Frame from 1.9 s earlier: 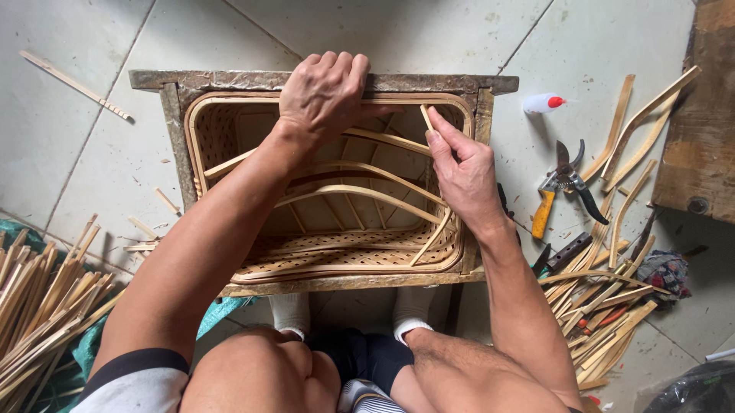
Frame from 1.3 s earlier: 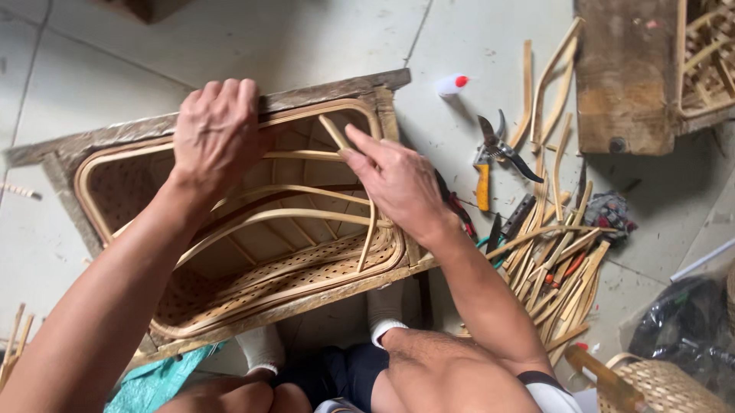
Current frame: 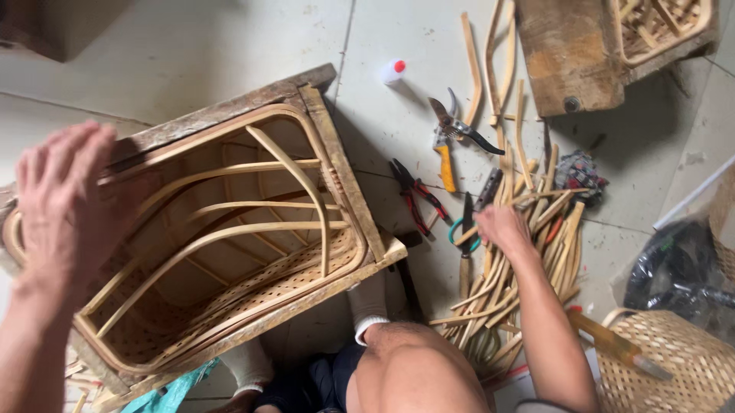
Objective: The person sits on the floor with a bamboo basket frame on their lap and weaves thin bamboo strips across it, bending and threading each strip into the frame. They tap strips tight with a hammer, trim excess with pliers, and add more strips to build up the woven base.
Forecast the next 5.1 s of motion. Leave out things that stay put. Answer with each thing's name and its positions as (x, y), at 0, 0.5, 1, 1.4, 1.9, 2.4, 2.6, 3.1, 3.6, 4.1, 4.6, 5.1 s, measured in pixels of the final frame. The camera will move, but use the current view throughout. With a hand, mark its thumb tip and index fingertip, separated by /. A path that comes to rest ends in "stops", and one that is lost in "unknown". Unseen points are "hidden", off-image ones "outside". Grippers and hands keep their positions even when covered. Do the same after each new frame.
knife with wooden handle: (466, 241) (447, 228) (477, 240) (34, 160) (104, 54) (145, 44) (204, 46) (466, 163) (456, 193) stops
dark metal hammer: (408, 281) (408, 281) (408, 281) (408, 281) (408, 281) (408, 281) (408, 281) (408, 281) (413, 266) (440, 192) (210, 127) (285, 116)
left hand: (147, 181)/(109, 140) (157, 173)/(147, 144) (166, 139)/(160, 127) (177, 140)/(165, 126) (202, 136)/(167, 118) (195, 138)/(154, 127) (175, 129)/(155, 128) (199, 126)/(191, 111) (206, 121)/(176, 113) (195, 120)/(192, 111) (195, 113)/(191, 104) (213, 118)/(191, 109)
right hand: (478, 217)/(481, 225) (467, 244)/(483, 228) (525, 238)/(533, 233) (340, 123)/(332, 102) (261, 66)/(282, 82) (244, 78)/(265, 78) (288, 74)/(286, 69) (477, 166)/(480, 171) (410, 263)/(418, 247) (472, 201)/(467, 188) (303, 128)/(282, 91) (352, 123)/(341, 91)

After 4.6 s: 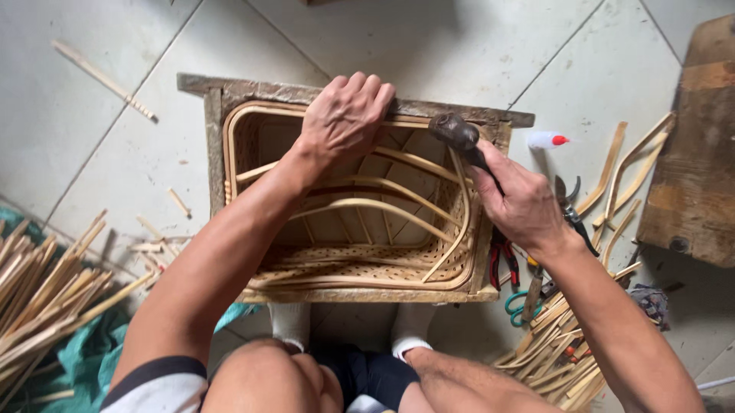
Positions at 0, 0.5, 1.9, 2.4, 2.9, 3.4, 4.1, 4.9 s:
dark metal hammer: (477, 158) (531, 176) (508, 286) (536, 320) (420, 328) (507, 329) (469, 333) (452, 323)
left hand: (369, 106)/(371, 98) (375, 116)/(364, 101) (316, 291)/(320, 252) (335, 303)/(351, 258) (341, 297)/(359, 253) (344, 287)/(348, 264) (316, 305)/(330, 268) (321, 297)/(328, 268)
right hand: (474, 171)/(478, 135) (512, 186)/(518, 156) (539, 274)/(536, 263) (542, 325)/(530, 324) (439, 322)/(432, 287) (506, 316)/(506, 299) (443, 329)/(454, 317) unknown

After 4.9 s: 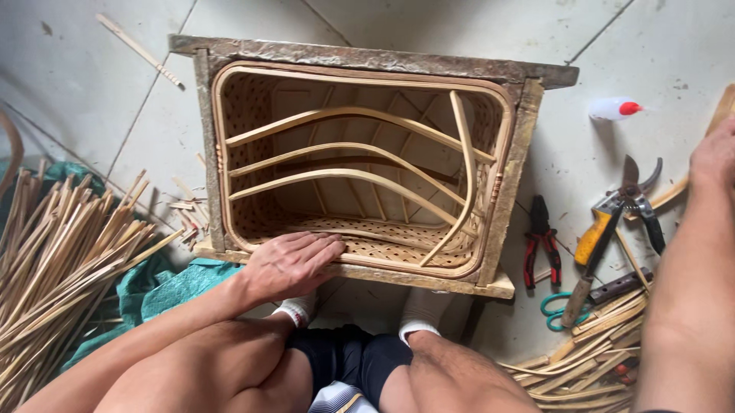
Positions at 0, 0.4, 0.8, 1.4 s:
left hand: (331, 272)/(338, 243) (340, 265)/(349, 244) (352, 270)/(355, 255) (351, 276)/(353, 256)

